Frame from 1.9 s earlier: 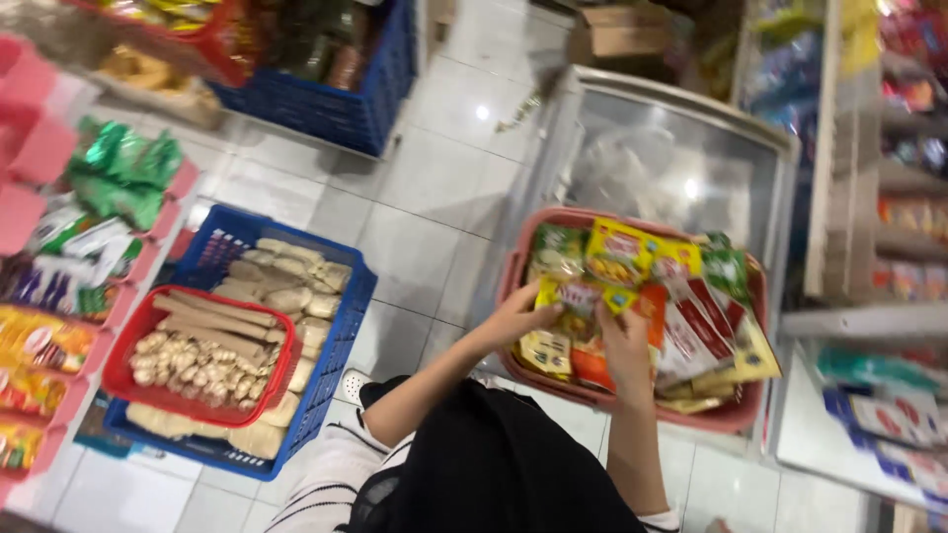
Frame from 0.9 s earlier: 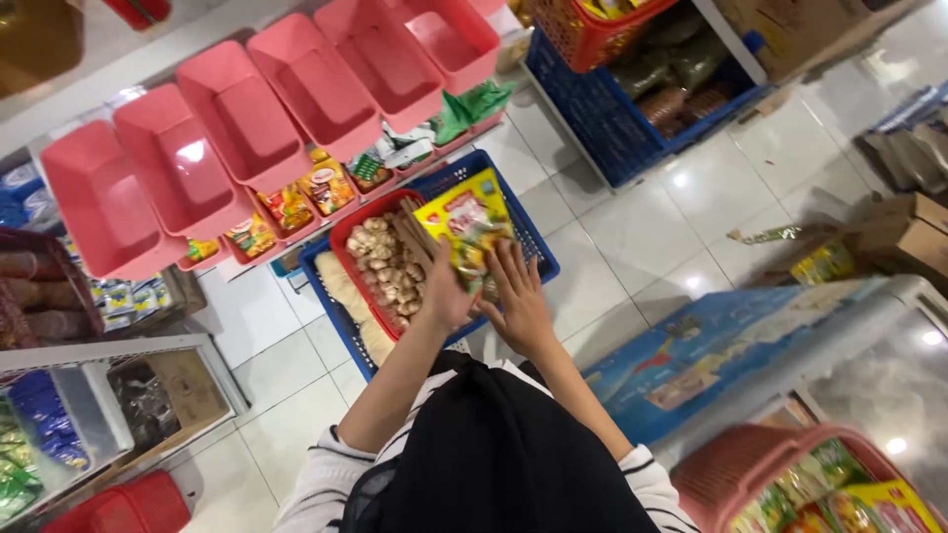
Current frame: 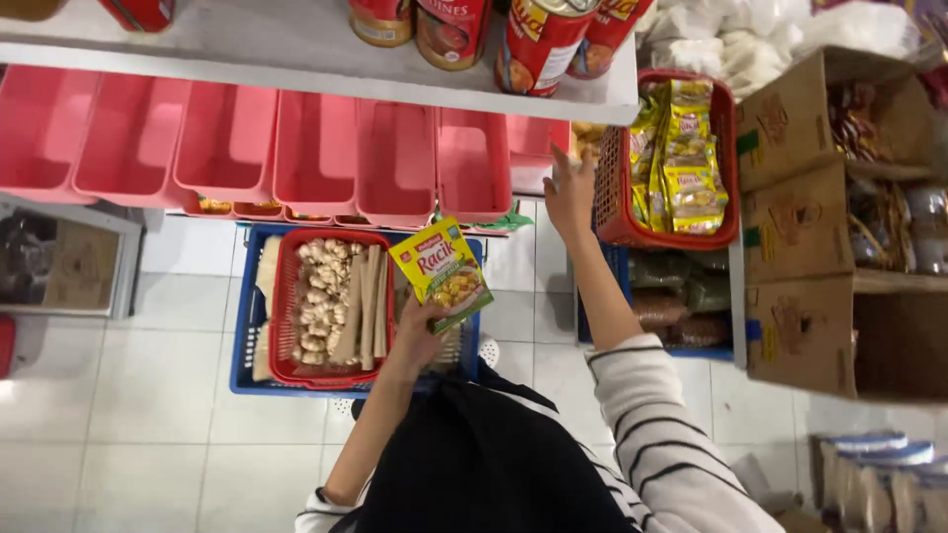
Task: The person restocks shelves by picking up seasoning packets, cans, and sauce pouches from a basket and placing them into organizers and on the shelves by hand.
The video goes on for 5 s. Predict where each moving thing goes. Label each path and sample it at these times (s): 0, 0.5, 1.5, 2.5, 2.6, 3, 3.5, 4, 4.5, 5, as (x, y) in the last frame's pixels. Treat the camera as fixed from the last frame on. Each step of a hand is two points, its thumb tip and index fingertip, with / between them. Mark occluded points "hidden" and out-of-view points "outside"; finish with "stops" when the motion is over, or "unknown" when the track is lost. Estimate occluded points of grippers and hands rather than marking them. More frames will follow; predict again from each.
yellow Racik seasoning packet: (441, 272) (433, 277) (553, 139) (557, 124) (558, 125) (554, 85) (548, 28) stops
pink plastic organizer bin: (536, 145) (555, 152) (550, 176) (554, 170) (553, 173) (548, 211) stops
left hand: (442, 308)/(442, 276) (442, 304)/(428, 278) (555, 222)/(538, 180) (530, 222)/(522, 216) (532, 226)/(525, 216) (548, 302)/(555, 278) (557, 349)/(578, 337) (496, 424)/(516, 420) outside outside
right hand: (548, 183)/(556, 147) (568, 206)/(573, 194) (580, 115)/(586, 101) (568, 99)/(575, 83) (571, 99)/(577, 82) (598, 269)/(612, 245) (603, 349)/(619, 331) (562, 512)/(581, 505) outside outside

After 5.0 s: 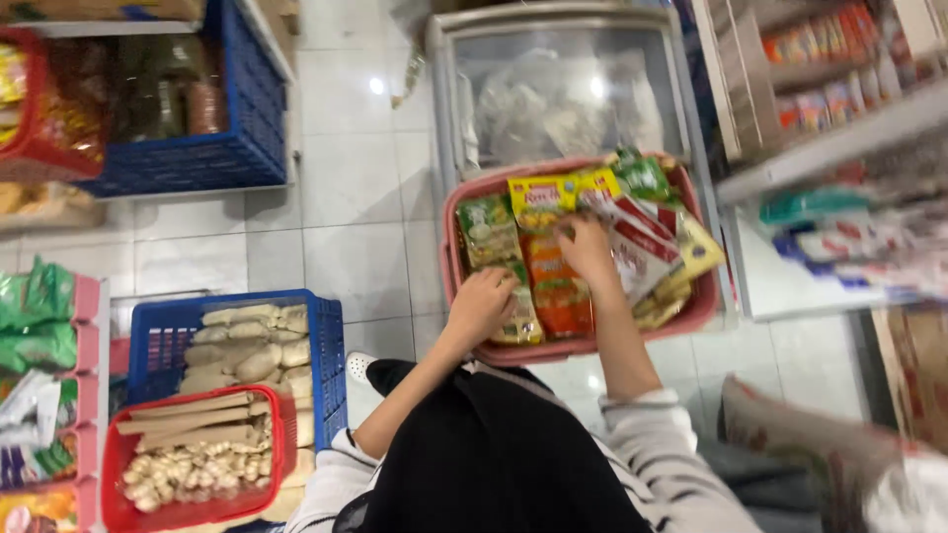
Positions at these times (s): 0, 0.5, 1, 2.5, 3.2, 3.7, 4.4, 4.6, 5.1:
yellow Racik seasoning packet: (544, 201) (521, 204) (447, 295) (58, 330) outside hidden hidden hidden outside
left hand: (513, 300)/(516, 286) (510, 290)/(502, 273) (440, 295)/(461, 291) (104, 354)/(125, 318) outside outside outside outside (21, 270)/outside
right hand: (558, 232)/(561, 224) (536, 236)/(541, 224) (488, 304)/(490, 268) (82, 287)/(42, 267) outside outside outside (17, 185)/(1, 173) (56, 187)/(38, 175)

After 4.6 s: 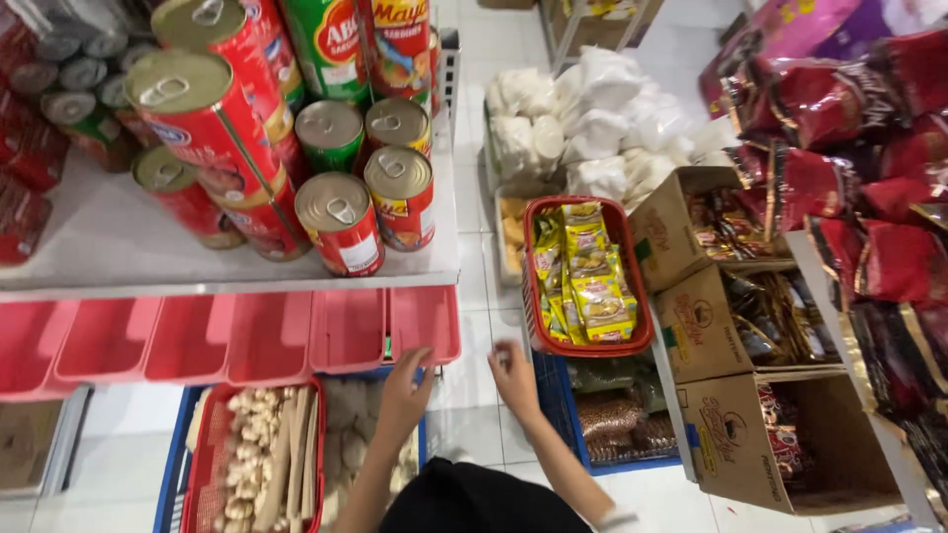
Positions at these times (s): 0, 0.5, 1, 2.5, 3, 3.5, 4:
left hand: (432, 370)/(431, 347) (400, 452)/(410, 430) outside outside outside outside outside
right hand: (490, 358)/(498, 346) (485, 427)/(493, 413) outside outside outside outside outside

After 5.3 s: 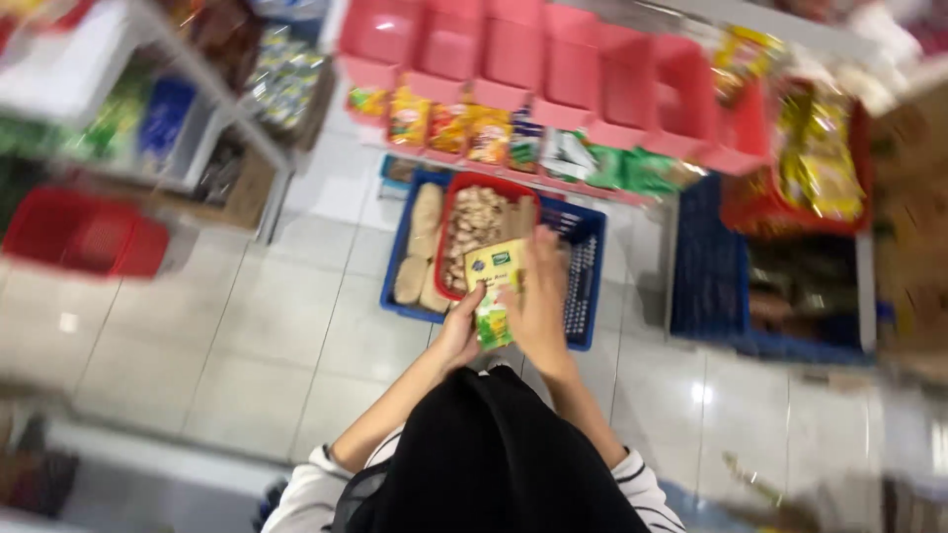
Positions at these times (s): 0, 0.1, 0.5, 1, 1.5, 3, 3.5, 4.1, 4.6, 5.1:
cream and green mushroom broth packet: (496, 293) (521, 272) (432, 307) (287, 399) (142, 416) outside outside outside outside hidden
left hand: (480, 288)/(506, 282) (485, 285)/(505, 272) (419, 319)/(432, 292) (303, 426)/(290, 396) (175, 465)/(157, 445) outside outside outside outside (100, 377)/(131, 372)
right hand: (497, 286)/(520, 236) (477, 314)/(469, 271) (455, 273)/(439, 246) (306, 394)/(273, 369) (161, 403)/(115, 376) outside outside outside (44, 249)/(65, 229) (99, 404)/(130, 393)

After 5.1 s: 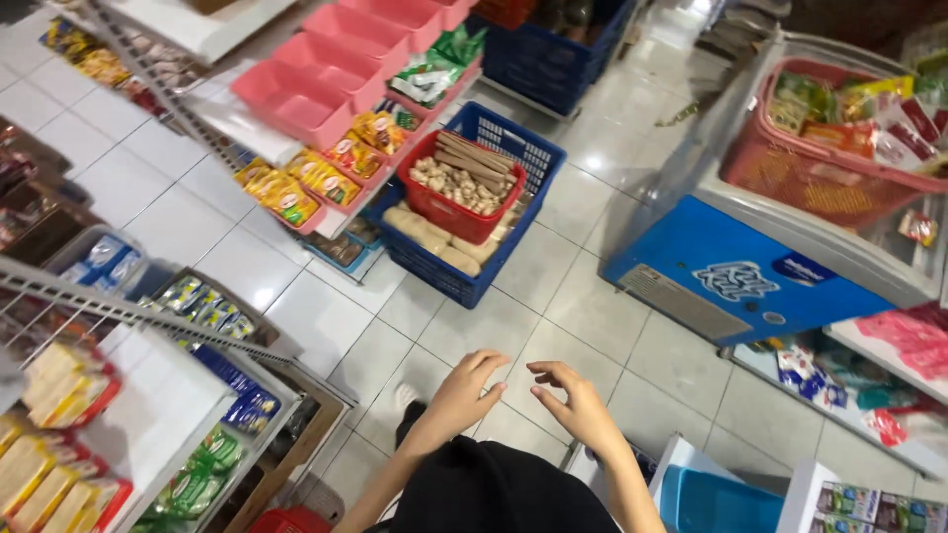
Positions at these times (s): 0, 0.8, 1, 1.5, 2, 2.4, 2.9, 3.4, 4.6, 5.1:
cream and green mushroom broth packet: (789, 110) (789, 110) (789, 110) (789, 110) (791, 164) (799, 160) (811, 156) (701, 126) (588, 139) (591, 250)
left hand: (503, 387)/(508, 359) (617, 315)/(626, 297) (662, 281)/(671, 264) (733, 193)/(744, 180) (782, 190)/(786, 180) (796, 190)/(797, 182) (770, 171)/(777, 175) (664, 143)/(684, 149) (577, 157)/(571, 138) (593, 270)/(574, 253)
right hand: (531, 387)/(528, 364) (683, 328)/(690, 309) (704, 285)/(709, 269) (783, 193)/(790, 176) (798, 168)/(809, 164) (789, 174)/(797, 166) (846, 151)/(838, 140) (719, 90)/(731, 53) (587, 97)/(562, 85) (603, 221)/(566, 221)

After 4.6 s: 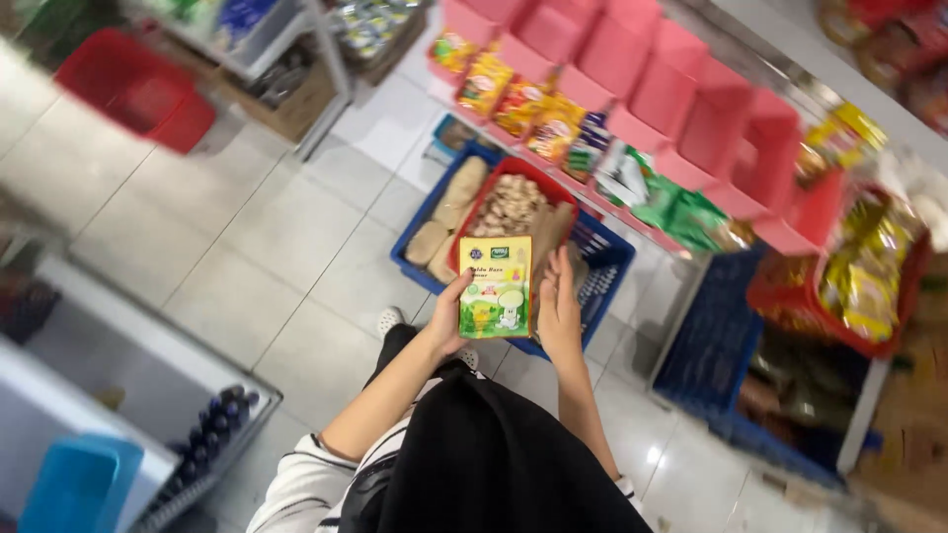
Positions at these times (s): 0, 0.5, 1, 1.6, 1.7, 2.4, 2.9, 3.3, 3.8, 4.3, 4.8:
cream and green mushroom broth packet: (495, 287) (377, 258) (240, 219) (245, 136) (244, 125) outside outside outside outside outside outside
left hand: (470, 271)/(503, 273) (315, 270)/(347, 257) (146, 259)/(154, 236) (137, 140)/(143, 123) (131, 116)/(135, 98) outside outside outside outside outside outside
right hand: (544, 281)/(562, 250) (362, 276)/(365, 229) (170, 221)/(170, 180) (149, 75)/(144, 23) (137, 46)/outside outside outside outside outside outside outside

